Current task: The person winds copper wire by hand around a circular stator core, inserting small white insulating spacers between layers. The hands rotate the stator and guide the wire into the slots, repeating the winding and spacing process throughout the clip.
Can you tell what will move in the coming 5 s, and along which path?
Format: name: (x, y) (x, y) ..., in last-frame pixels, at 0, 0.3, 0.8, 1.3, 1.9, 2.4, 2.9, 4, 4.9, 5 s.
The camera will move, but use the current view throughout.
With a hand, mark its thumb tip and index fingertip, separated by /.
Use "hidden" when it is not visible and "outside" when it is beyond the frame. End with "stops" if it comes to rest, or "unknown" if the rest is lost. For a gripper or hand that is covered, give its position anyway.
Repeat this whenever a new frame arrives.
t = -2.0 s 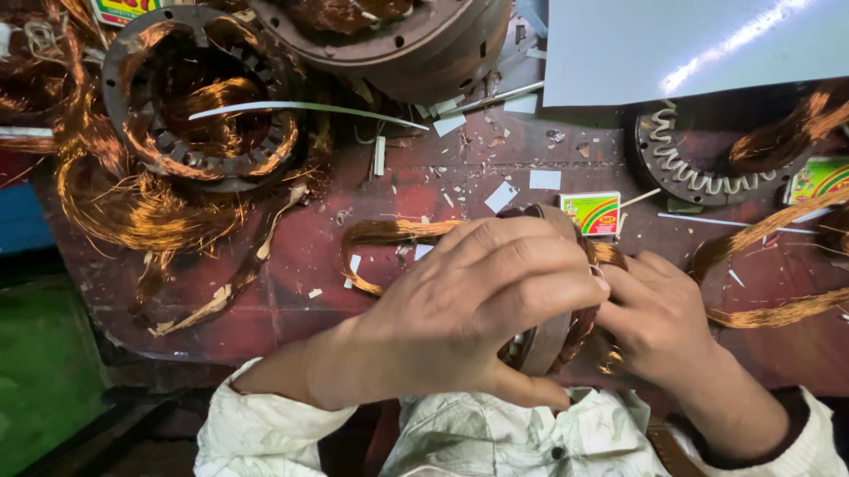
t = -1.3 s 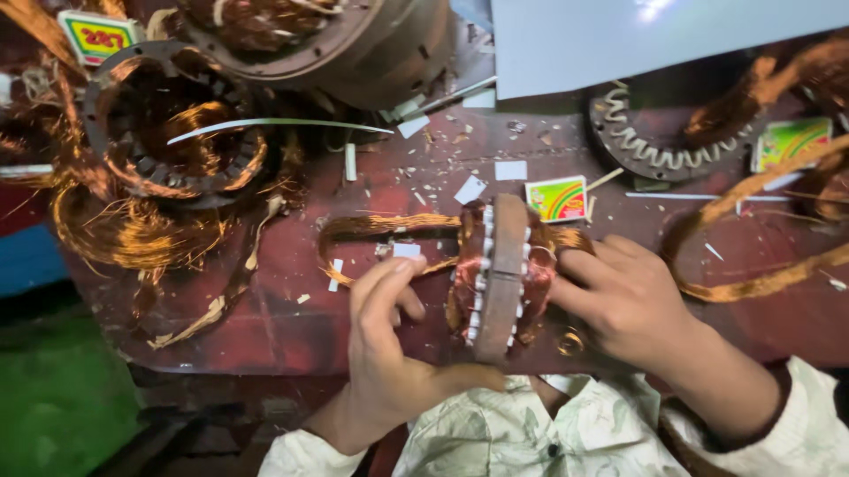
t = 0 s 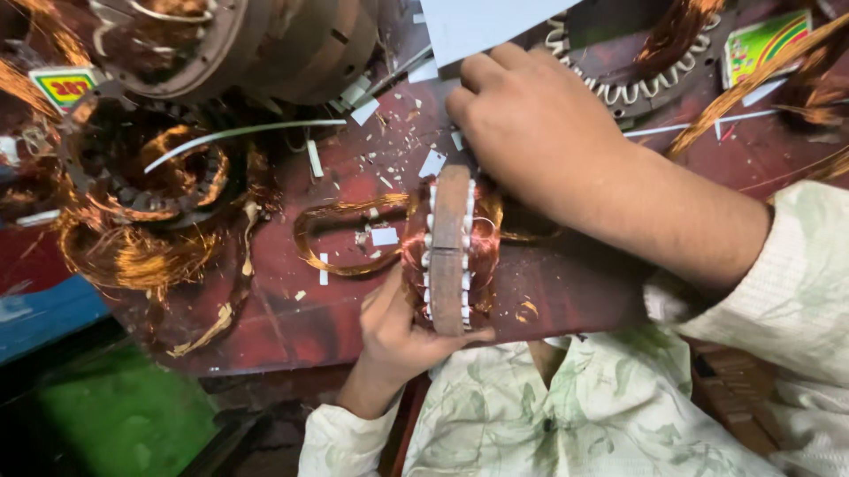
stator core with copper windings: (451, 252) (454, 258) (447, 272) (442, 206) (442, 206) (442, 206) (442, 206) (413, 269) stops
looped copper wire coil: (348, 232) (348, 232) (348, 232) (348, 232) (348, 232) (348, 232) (348, 232) (321, 227) stops
small white insulating spacer: (458, 140) (458, 140) (458, 140) (477, 181) (510, 253) (492, 283) (609, 274) hidden hidden hidden
left hand: (497, 331)/(431, 251) (509, 343)/(439, 251) (502, 360)/(436, 272) (471, 404)/(406, 343) (531, 278)/(518, 255) (476, 285)/(464, 268) (484, 332)/(395, 262) (420, 372)/(409, 276) (427, 363)/(415, 274) (429, 357)/(418, 281)
right hand: (486, 137)/(485, 122) (495, 140)/(493, 121) (491, 149)/(480, 131) (547, 198)/(573, 157) (549, 236)/(559, 212) (515, 308)/(515, 264) (587, 306)/(602, 276) (466, 272)/(468, 252) stops

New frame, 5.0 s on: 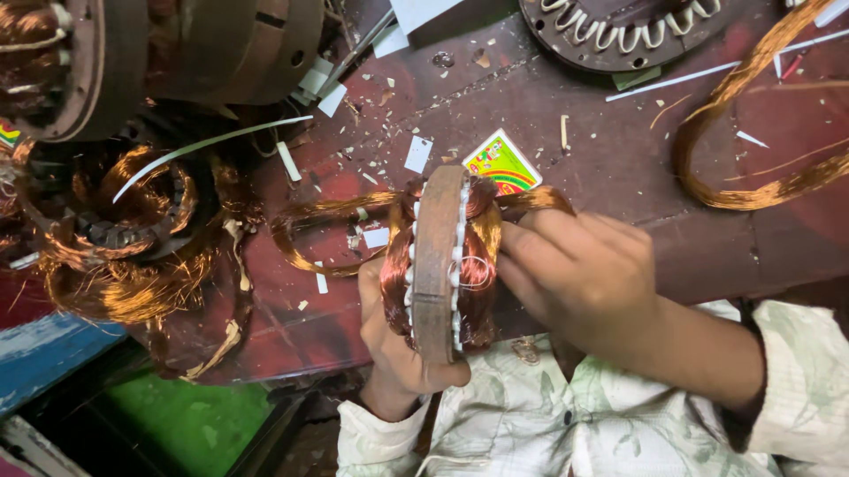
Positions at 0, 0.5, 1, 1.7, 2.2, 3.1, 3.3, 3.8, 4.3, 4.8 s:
stator core with copper windings: (439, 262) (441, 265) (426, 278) (433, 283) (442, 273) (476, 239) (527, 242) (515, 282) (501, 306) (492, 285)
looped copper wire coil: (329, 228) (334, 237) (320, 274) (327, 284) (318, 292) (327, 303) (375, 319) (401, 325) (403, 320) (555, 227)
left hand: (473, 365)/(450, 274) (458, 342)/(455, 280) (464, 392)/(436, 278) (466, 402)/(439, 287) (381, 378)/(387, 316) (449, 337)/(448, 318) (461, 352)/(438, 311) (435, 373)/(414, 342) (409, 357)/(378, 339) (483, 262)/(465, 187)
right hand: (499, 261)/(504, 237) (508, 276)/(512, 258) (499, 275)/(487, 248) (556, 298)/(494, 265) (607, 296)/(587, 285) (493, 359)/(502, 240) (530, 347)/(546, 244) (510, 371)/(548, 306) (480, 408)/(513, 364) (584, 337)/(612, 264)

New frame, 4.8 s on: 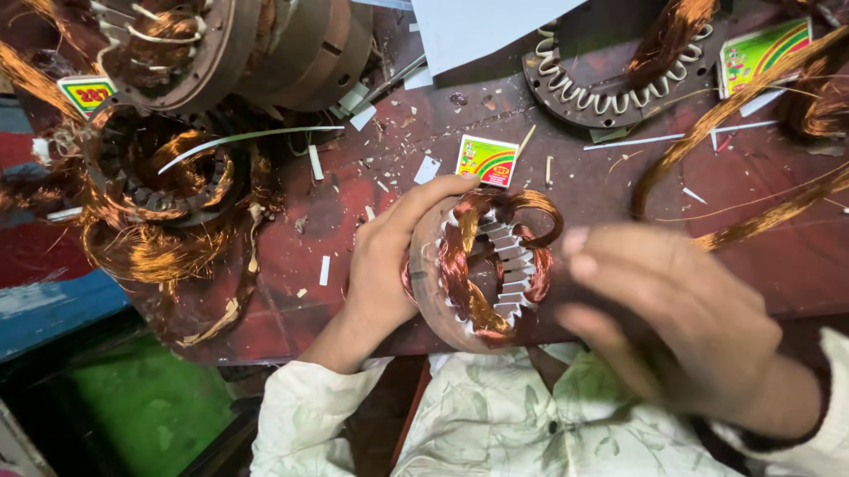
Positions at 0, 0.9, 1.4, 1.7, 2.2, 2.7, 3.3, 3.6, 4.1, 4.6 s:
stator core with copper windings: (475, 272) (468, 277) (473, 267) (473, 271) (476, 269) (511, 275) (488, 285) stops
looped copper wire coil: (531, 219) (488, 217) (501, 208) (502, 215) (540, 215) (392, 256) (377, 256) (368, 266) (388, 251) (377, 258)
left hand: (470, 244)/(464, 179) (466, 242)/(465, 180) (474, 241)/(462, 173) (474, 248)/(463, 178) (472, 248)/(455, 176) (466, 295)/(460, 272) (445, 329)/(446, 311) (430, 337)/(429, 327) (477, 317)/(471, 296) (426, 324)/(433, 311)
right hand: (541, 297)/(567, 236) (509, 214)/(492, 181) (514, 230)/(529, 187) (511, 220)/(532, 195) (526, 355)/(522, 270) (505, 377)/(524, 321) (478, 383)/(509, 315) (483, 383)/(508, 306) (485, 388)/(502, 308) (485, 382)/(512, 328)

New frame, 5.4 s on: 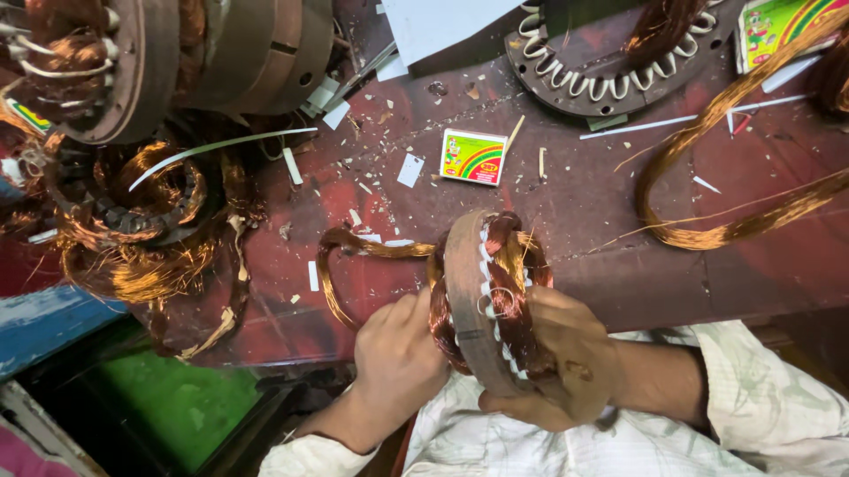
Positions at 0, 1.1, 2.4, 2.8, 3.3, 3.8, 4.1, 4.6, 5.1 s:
stator core with copper windings: (484, 299) (455, 340) (463, 334) (470, 329) (461, 287) (481, 281) (482, 285) (491, 274) (530, 262)
looped copper wire coil: (369, 265) (312, 327) (352, 278) (355, 277) (349, 262) (351, 280) (347, 291) (356, 309) (387, 331)
left hand: (446, 338)/(450, 306) (446, 314)/(439, 247) (427, 314)/(383, 282) (452, 327)/(452, 297) (453, 324)/(450, 304) (441, 341)/(438, 337) (438, 343)/(445, 329) (448, 348)/(445, 313) (365, 402)/(362, 374)
right hand: (487, 405)/(501, 330) (506, 337)/(533, 277) (508, 297)/(512, 272) (527, 302)/(533, 275) (511, 287)/(526, 267) (519, 248)/(540, 236) (525, 256)/(541, 232) (510, 354)/(512, 278) (551, 366)/(569, 274)

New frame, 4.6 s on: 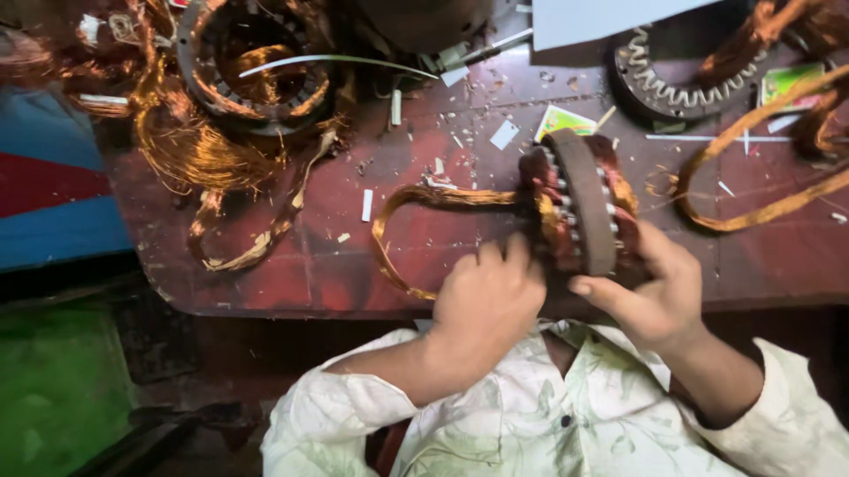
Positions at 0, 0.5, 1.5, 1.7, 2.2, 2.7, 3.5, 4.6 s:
stator core with copper windings: (578, 209) (612, 205) (615, 200) (617, 203) (611, 202) (584, 223) (599, 213) (577, 189)
looped copper wire coil: (431, 232) (458, 257) (432, 235) (439, 237) (463, 242) (528, 198) (484, 198) (635, 200)
left hand: (517, 279)/(522, 245) (418, 327)/(423, 296) (531, 293)/(518, 224) (522, 277)/(530, 216) (502, 342)/(495, 331) (528, 212)/(531, 192) (531, 230)/(559, 191) (547, 187)/(554, 150)
right hand: (581, 284)/(595, 216) (625, 290)/(640, 221) (625, 287)/(641, 222) (621, 288)/(637, 222) (615, 286)/(636, 215) (578, 309)/(589, 228) (602, 221)/(589, 205) (627, 188)/(642, 167)

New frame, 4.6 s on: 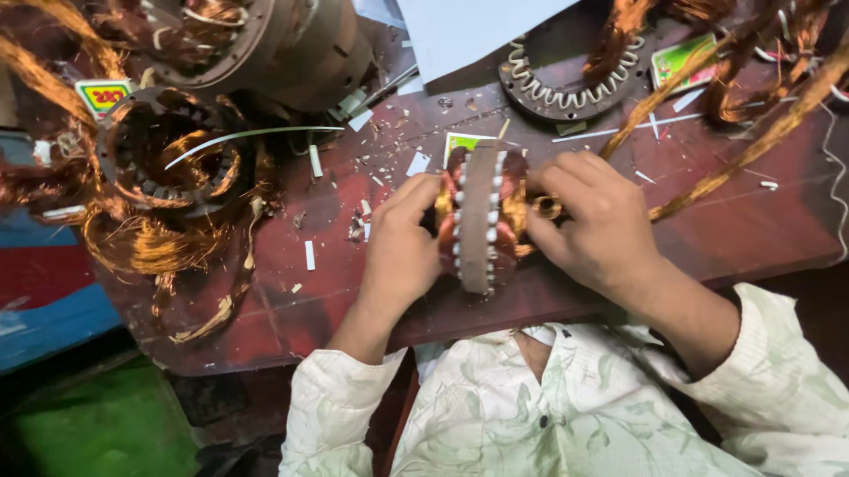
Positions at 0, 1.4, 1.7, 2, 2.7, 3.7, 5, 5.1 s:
stator core with copper windings: (480, 219) (455, 222) (453, 222) (451, 220) (454, 215) (458, 220) (549, 228) (548, 224)
looped copper wire coil: (537, 219) (498, 238) (498, 233) (496, 227) (497, 224) (504, 217) (432, 256) (431, 255)
left hand: (455, 220)/(449, 186) (451, 229)/(451, 173) (450, 228)/(446, 171) (447, 227)/(432, 168) (460, 218)/(451, 142) (463, 228)/(444, 146) (421, 233)/(400, 184) (401, 235)/(393, 191)
right hand: (529, 208)/(534, 188) (528, 219)/(502, 199) (530, 225)/(492, 201) (545, 209)/(498, 193) (544, 198)/(493, 187) (535, 165)/(521, 146) (568, 238)/(559, 197) (564, 239)/(562, 202)

